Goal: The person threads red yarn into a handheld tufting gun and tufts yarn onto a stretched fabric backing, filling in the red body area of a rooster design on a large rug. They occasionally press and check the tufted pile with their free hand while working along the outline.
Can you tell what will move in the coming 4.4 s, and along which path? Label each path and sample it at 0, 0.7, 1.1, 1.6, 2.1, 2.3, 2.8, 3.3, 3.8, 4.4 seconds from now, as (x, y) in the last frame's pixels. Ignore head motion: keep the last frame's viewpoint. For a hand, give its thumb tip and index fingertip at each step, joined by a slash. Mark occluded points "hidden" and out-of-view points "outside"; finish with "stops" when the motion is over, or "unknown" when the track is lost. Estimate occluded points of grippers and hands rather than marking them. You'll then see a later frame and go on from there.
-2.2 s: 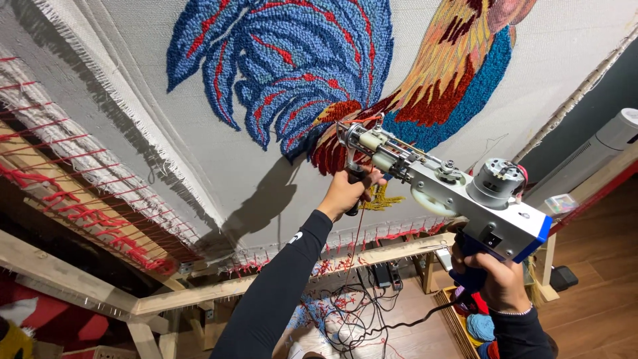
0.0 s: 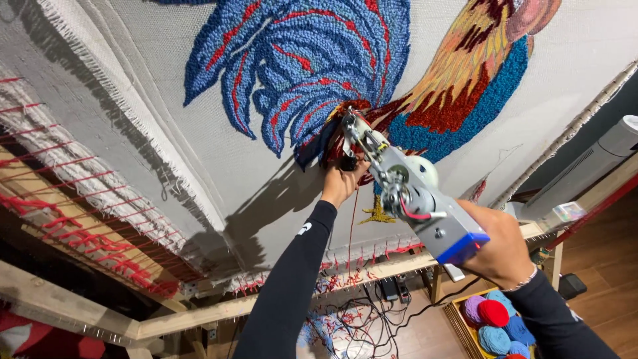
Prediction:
silver and blue tufting gun: (411, 194) (412, 193) (404, 190) (399, 196) (451, 209) (483, 209) (497, 206) (490, 215) stops
red yarn strand: (352, 224) (358, 119) (353, 117) (346, 115) (379, 231) (383, 234) (398, 224) (396, 224) stops
left hand: (343, 163)/(359, 159) (358, 169)/(368, 158) (359, 154)/(349, 151) (349, 160)/(346, 155) (376, 187)/(381, 183) (395, 189)/(396, 193) (387, 178)/(390, 166) (352, 131)/(345, 131) (361, 133)/(352, 134) (352, 144)/(347, 144)
right hand: (445, 246)/(445, 209) (444, 239)/(444, 201) (436, 243)/(440, 201) (431, 236)/(433, 205) (473, 261)/(480, 234) (503, 268)/(509, 257) (507, 272)/(500, 241) (500, 277)/(495, 249) (500, 277)/(496, 252) (502, 280)/(499, 259)

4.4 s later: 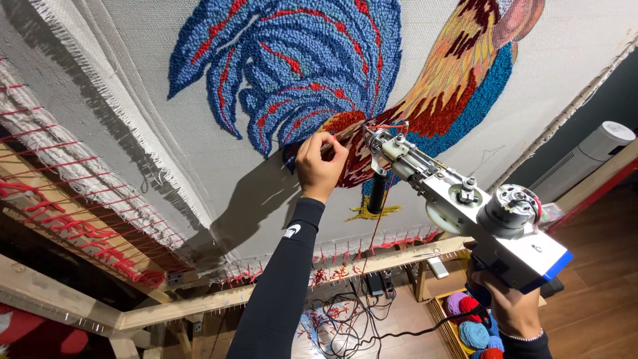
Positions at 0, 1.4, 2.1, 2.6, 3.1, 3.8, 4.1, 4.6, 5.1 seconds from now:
silver and blue tufting gun: (474, 211) (472, 218) (450, 212) (446, 208) (445, 205) (393, 179) (404, 181) (396, 183) (391, 185)
red yarn strand: (378, 224) (378, 230) (358, 238) (359, 235) (357, 235) (337, 219) (339, 217) (338, 131) (330, 130)
left hand: (337, 140)/(331, 140) (350, 146)/(340, 147) (376, 200)/(379, 194) (367, 195)/(368, 198) (367, 199)/(362, 203) (354, 163)/(354, 164) (357, 161)/(342, 166) (352, 154)/(352, 159) (353, 167)/(349, 162)
right hand: (478, 275)/(476, 256) (479, 281)/(475, 262) (469, 279)/(467, 269) (469, 277)/(472, 263) (470, 275)/(470, 264) (431, 221)/(437, 180) (464, 191)/(446, 167) (461, 193)/(436, 165) (458, 194)/(434, 166)

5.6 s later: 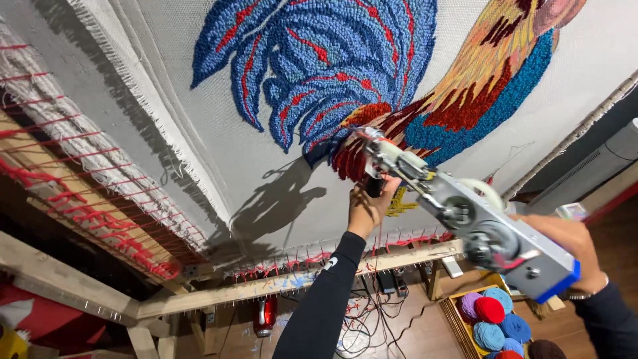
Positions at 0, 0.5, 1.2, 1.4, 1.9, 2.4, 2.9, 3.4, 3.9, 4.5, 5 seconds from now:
silver and blue tufting gun: (469, 217) (505, 216) (495, 211) (495, 203) (500, 201) (496, 193) (485, 195) (500, 205) (501, 201) (497, 196) (461, 181)
red yarn strand: (380, 234) (400, 235) (399, 231) (397, 230) (398, 230) (398, 227) (391, 226) (402, 229) (396, 228) (400, 228) (388, 221)
left hand: (390, 185)/(389, 184) (420, 191)/(412, 189) (409, 193)/(409, 183) (409, 188)/(411, 187) (409, 188)/(407, 191) (414, 182)/(409, 181) (411, 173)/(406, 173) (420, 181)/(414, 179) (419, 176)/(414, 176) (417, 174)/(412, 174) (397, 155)/(392, 159)
right hand: (517, 254)/(512, 222) (518, 273)/(521, 267) (510, 275)/(506, 262) (511, 272)/(499, 245) (517, 267)/(511, 247) (515, 262)/(508, 244) (509, 258)/(513, 238) (523, 272)/(526, 253) (522, 267)/(524, 247) (520, 263)/(523, 241) (488, 240)/(493, 217)

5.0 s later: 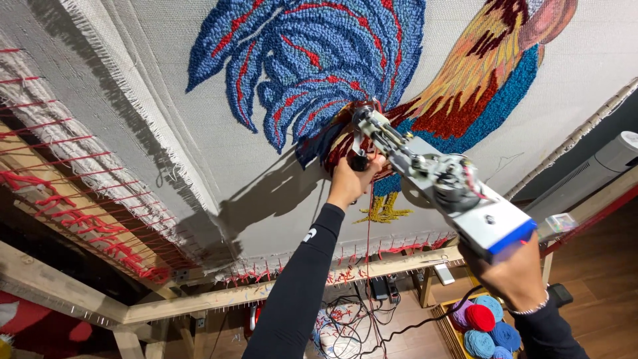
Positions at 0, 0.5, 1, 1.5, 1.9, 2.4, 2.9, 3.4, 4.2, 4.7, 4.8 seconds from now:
silver and blue tufting gun: (441, 187) (422, 180) (419, 180) (416, 187) (503, 208) (435, 209) (333, 231) (315, 241) (315, 233) (327, 228) (328, 228)
red yarn strand: (370, 224) (375, 225) (378, 200) (370, 243) (400, 231) (361, 264) (307, 266) (309, 289) (288, 273) (295, 272) (296, 272)
left hand: (382, 160)/(377, 164) (344, 148)/(368, 143) (372, 156)/(373, 151) (369, 162)/(368, 172) (410, 182)/(414, 180) (354, 193)/(361, 200) (285, 223)/(284, 222) (259, 228)/(273, 216) (263, 228)/(268, 234) (271, 228)/(279, 233) (273, 231)/(284, 235)
right hand: (463, 245)/(469, 223) (455, 232)/(460, 211) (449, 234)/(458, 195) (455, 242)/(457, 189) (547, 280)/(562, 241) (506, 259)/(488, 241) (360, 139)/(365, 135) (359, 144)/(368, 143) (351, 156)/(356, 123) (344, 155)/(351, 119) (342, 153)/(346, 118)

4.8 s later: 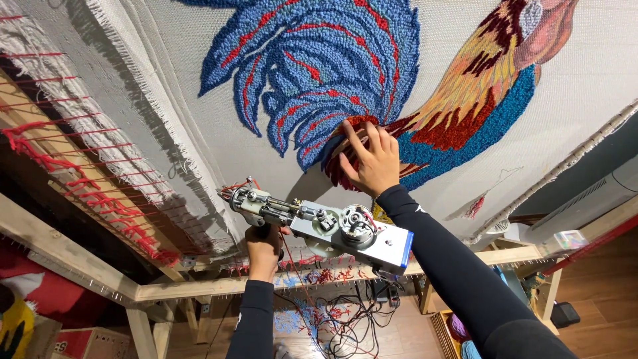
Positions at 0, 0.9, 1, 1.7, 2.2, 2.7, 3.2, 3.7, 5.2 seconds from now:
silver and blue tufting gun: (327, 225) (334, 219) (337, 219) (429, 220) (525, 263) (541, 270) (517, 269) (520, 276) (492, 257)
red yarn strand: (293, 264) (298, 262) (297, 261) (356, 281) (419, 317) (429, 315) (411, 300) (414, 302) (393, 267)
left hand: (275, 224)/(285, 229) (279, 220)/(284, 226) (280, 219)/(285, 228) (345, 218)/(348, 214) (418, 246)/(415, 247) (437, 266)/(438, 256) (427, 252)/(424, 248) (429, 257)/(423, 254) (411, 230)/(404, 221)
right hand: (342, 155)/(347, 123) (346, 161)/(353, 126) (354, 169)/(357, 136) (488, 274)/(464, 245) (560, 316)/(549, 320) (574, 323)/(562, 325) (545, 319)/(535, 325) (552, 336)/(539, 334) (512, 310)/(502, 302)

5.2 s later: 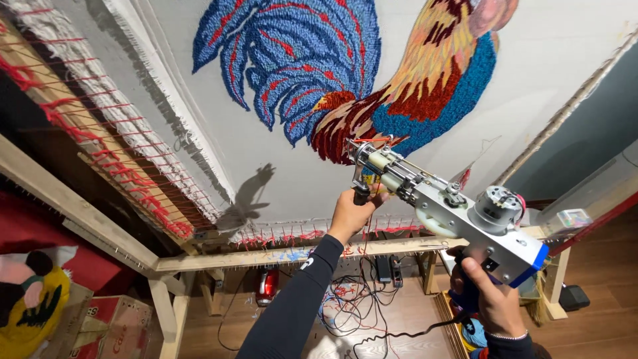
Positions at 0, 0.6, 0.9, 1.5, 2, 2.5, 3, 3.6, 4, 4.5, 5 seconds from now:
silver and blue tufting gun: (457, 217) (421, 227) (415, 231) (415, 231) (412, 234) (411, 229) (403, 224) stops
red yarn strand: (368, 229) (347, 231) (344, 230) (341, 228) (343, 233) (339, 227) (337, 222) stops
left hand: (385, 197)/(382, 190) (362, 200)/(362, 199) (358, 202)/(360, 203) (357, 199)/(356, 204) (358, 205)/(360, 207) (355, 200)/(356, 203) (351, 197)/(353, 197) (351, 193)/(352, 196) (349, 190)/(351, 193) stops
right hand: (470, 262)/(464, 257) (423, 265)/(422, 258) (417, 271)/(419, 264) (413, 274)/(412, 265) (411, 277)/(410, 271) (408, 271)/(409, 263) (402, 261)/(401, 255) stops

